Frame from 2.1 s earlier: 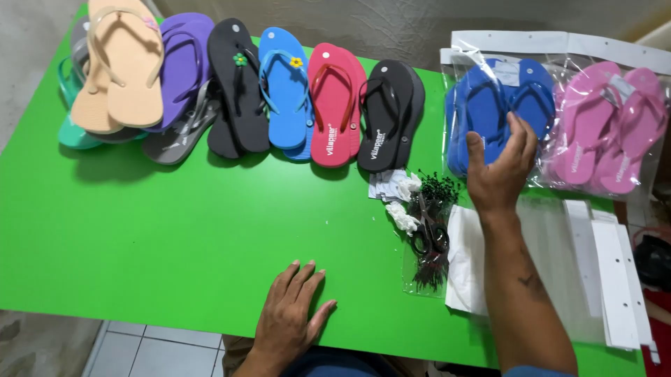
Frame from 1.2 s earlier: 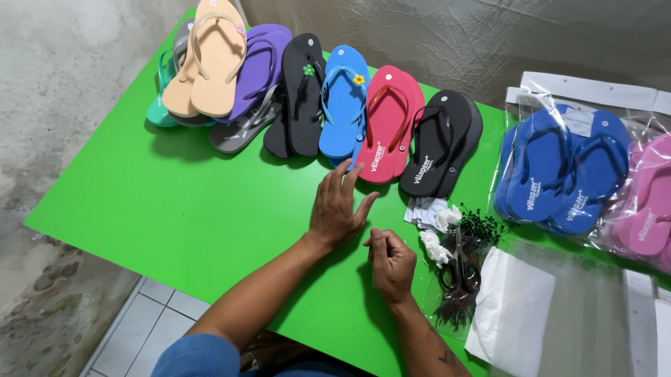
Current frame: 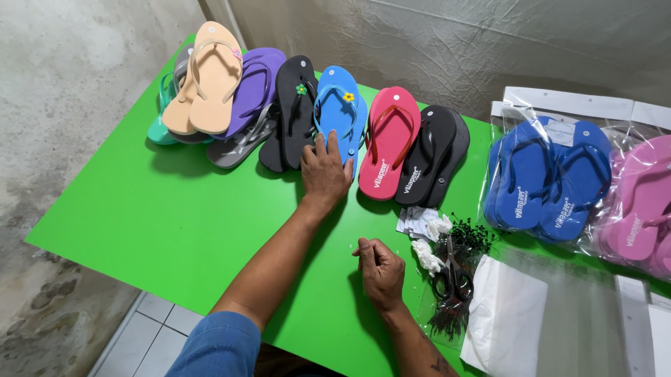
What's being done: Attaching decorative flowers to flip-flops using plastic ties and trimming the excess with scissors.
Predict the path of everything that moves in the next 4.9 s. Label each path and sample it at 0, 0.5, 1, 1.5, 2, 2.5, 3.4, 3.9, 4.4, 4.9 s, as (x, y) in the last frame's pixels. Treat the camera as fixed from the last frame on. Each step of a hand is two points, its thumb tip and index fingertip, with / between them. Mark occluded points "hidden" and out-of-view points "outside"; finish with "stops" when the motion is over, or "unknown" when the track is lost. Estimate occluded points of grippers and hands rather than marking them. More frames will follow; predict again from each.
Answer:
light blue flip-flop with yellow flower: (337, 119) (372, 142) (386, 217) (382, 218) (380, 217) (371, 217) (352, 224) (358, 198) (380, 164) (406, 184)
light blue flip-flop with white flower: (349, 130) (349, 130) (349, 130) (343, 132) (320, 138) (312, 155) stops
black-handled scissors: (452, 272) (452, 272) (452, 272) (452, 272) (452, 272) (452, 272) (451, 275) (467, 272) (484, 218) (467, 174)
left hand: (350, 161)/(331, 132) (352, 211)/(359, 175) (348, 175)/(351, 150) (357, 158)/(336, 127) (316, 166)/(313, 146) (353, 184)/(353, 166) (349, 189)/(360, 181) (360, 175)/(364, 147) (382, 147)/(393, 126) (411, 159)/(418, 150)
right hand: (365, 238)/(355, 257) (382, 246)/(380, 223) (378, 238)/(379, 229) (378, 236)/(375, 234) (379, 232)/(374, 239) (380, 233)/(377, 219) (444, 287)/(469, 287) (459, 291)/(484, 289) (459, 239)/(475, 239) (442, 186)/(458, 189)

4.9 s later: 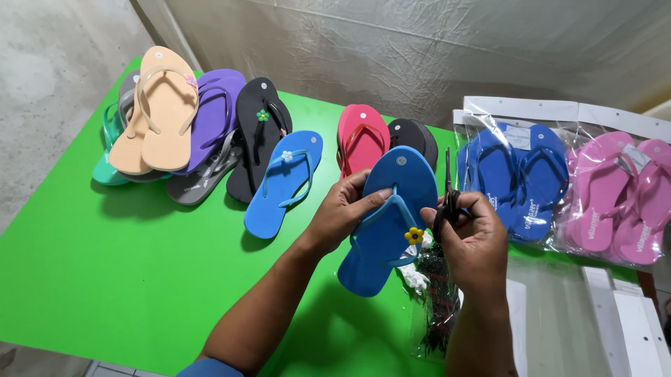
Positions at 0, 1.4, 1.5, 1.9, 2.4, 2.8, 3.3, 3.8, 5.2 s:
light blue flip-flop with yellow flower: (390, 218) (373, 194) (373, 195) (372, 195) (369, 217) (383, 228) (356, 269) (340, 281) (350, 308)
black-handled scissors: (448, 199) (407, 225) (406, 225) (405, 226) (447, 207) (441, 205) (414, 211) (402, 218) (413, 278)
left hand: (391, 190)/(397, 178) (371, 190)/(378, 172) (372, 190)/(379, 174) (372, 190)/(378, 170) (368, 187)/(373, 169) (378, 195)/(384, 183) (356, 231)/(363, 222) (337, 246)/(342, 243) (362, 270)/(377, 272)
right hand: (425, 213)/(440, 214) (402, 257)/(430, 250) (402, 258)/(430, 250) (402, 258)/(431, 250) (439, 216)/(444, 225) (429, 213)/(444, 214) (392, 224)/(428, 205) (405, 227)/(414, 239) (393, 280)/(418, 272)

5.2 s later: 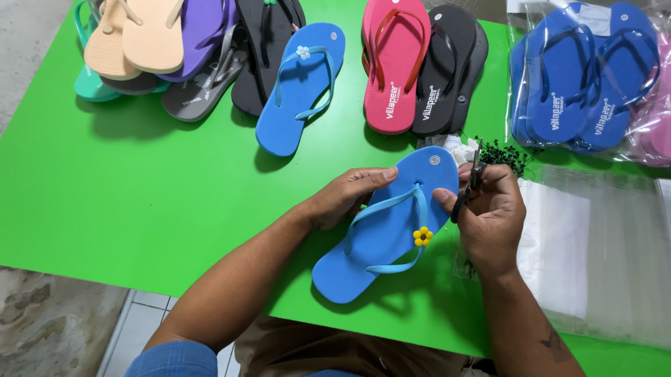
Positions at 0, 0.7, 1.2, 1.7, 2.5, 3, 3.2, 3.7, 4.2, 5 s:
light blue flip-flop with yellow flower: (388, 224) (384, 134) (373, 144) (376, 146) (374, 146) (376, 148) stops
black-handled scissors: (472, 180) (441, 198) (409, 199) (410, 197) (412, 195) (410, 194) (411, 194) (413, 195) (421, 191) (418, 199)
left hand: (404, 176)/(421, 181) (355, 147)/(348, 130) (355, 161)/(338, 148) (358, 163)/(340, 159) (357, 161)/(338, 160) (357, 164)/(339, 163) (358, 163)/(340, 162) (357, 164)/(339, 163) (360, 165)/(340, 163) (369, 169)/(345, 160)
right hand: (441, 189)/(472, 179) (418, 211)/(454, 212) (409, 215)/(442, 218) (408, 212)/(441, 217) (414, 207)/(441, 217) (415, 209)/(443, 214) (416, 209)/(444, 215) (417, 209)/(444, 216) (412, 207)/(450, 214) (419, 219)/(455, 219)

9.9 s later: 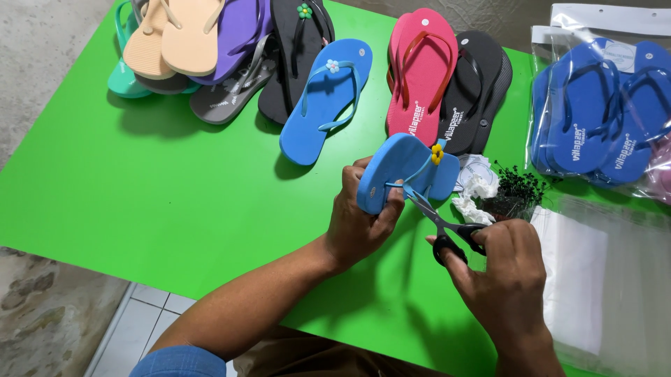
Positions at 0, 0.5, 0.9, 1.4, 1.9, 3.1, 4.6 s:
light blue flip-flop with yellow flower: (406, 173) (406, 173) (405, 172) (395, 197) (405, 227) (427, 215) (401, 239)
black-handled scissors: (440, 223) (443, 224) (444, 223) (480, 209) (480, 204) (498, 213) (508, 210)
left hand: (398, 193)/(374, 180) (398, 193)/(374, 180) (397, 192)/(373, 178) (385, 159)/(387, 141) (417, 191)/(410, 195) (418, 180)/(422, 182) (414, 194)/(425, 184)
right hand: (434, 243)/(480, 244) (440, 237)/(479, 250) (442, 238)/(480, 245) (453, 220)/(490, 229) (451, 218)/(485, 229) (466, 215)/(478, 233) (475, 214)/(502, 212)

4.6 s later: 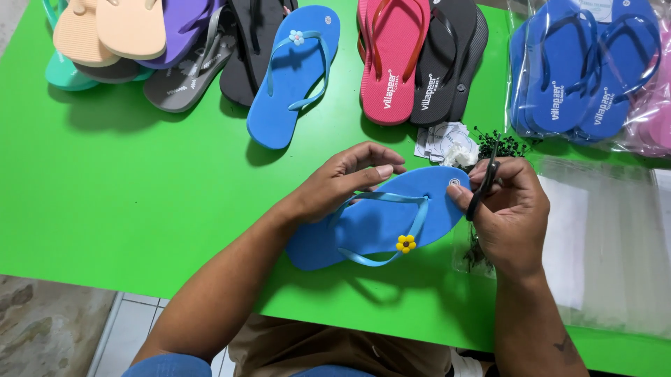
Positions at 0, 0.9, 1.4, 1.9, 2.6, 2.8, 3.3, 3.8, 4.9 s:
light blue flip-flop with yellow flower: (381, 218) (398, 162) (415, 136) (424, 147) stops
black-handled scissors: (488, 178) (485, 178) (461, 208) (401, 211) (401, 207) stops
left hand: (390, 170)/(401, 158) (372, 151)/(351, 92) (366, 145)/(364, 118) (376, 155)/(378, 133) (379, 156)/(373, 123) stops
right hand: (455, 185)/(482, 181) (446, 197)/(475, 181) (428, 240)/(434, 227) (417, 232)/(406, 256) (414, 224)/(406, 250) stops

